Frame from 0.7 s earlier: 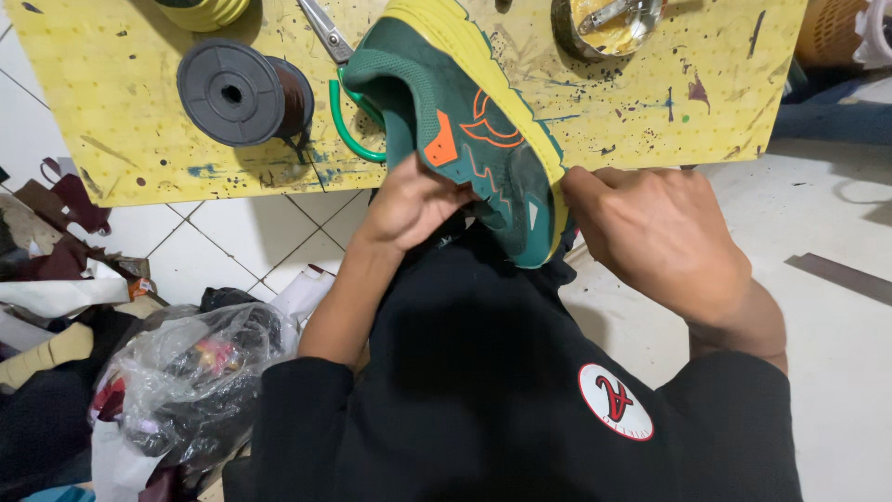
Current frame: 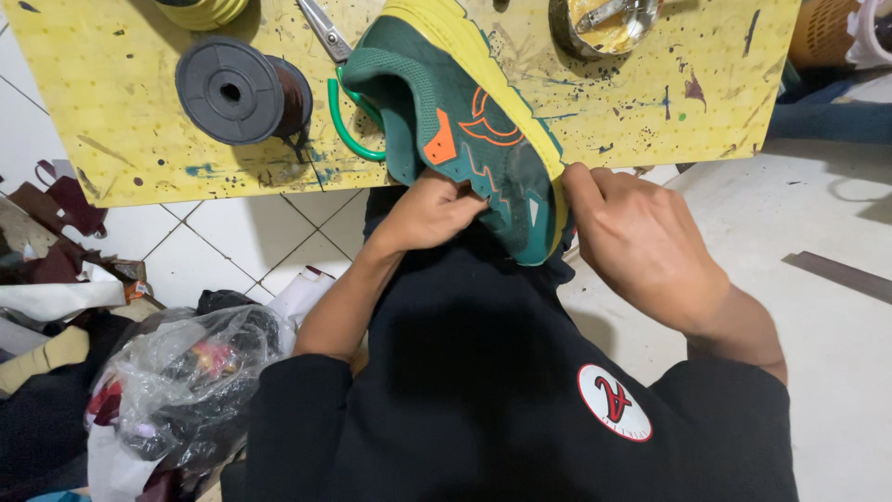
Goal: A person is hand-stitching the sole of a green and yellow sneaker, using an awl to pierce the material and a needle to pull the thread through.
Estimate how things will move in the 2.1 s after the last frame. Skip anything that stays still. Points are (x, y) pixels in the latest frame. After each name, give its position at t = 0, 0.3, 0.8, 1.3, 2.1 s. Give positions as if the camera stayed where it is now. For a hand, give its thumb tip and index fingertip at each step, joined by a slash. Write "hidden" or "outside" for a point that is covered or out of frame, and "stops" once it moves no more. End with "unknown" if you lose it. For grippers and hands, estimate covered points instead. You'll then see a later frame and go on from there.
left hand: (490, 190)/(498, 199) (489, 191)/(504, 182) (540, 229)/(524, 164) (551, 210)/(526, 188) (555, 218)/(518, 152)
right hand: (598, 212)/(592, 204) (595, 211)/(587, 209) (614, 206)/(568, 200) (587, 219)/(582, 232) (596, 240)/(603, 202)

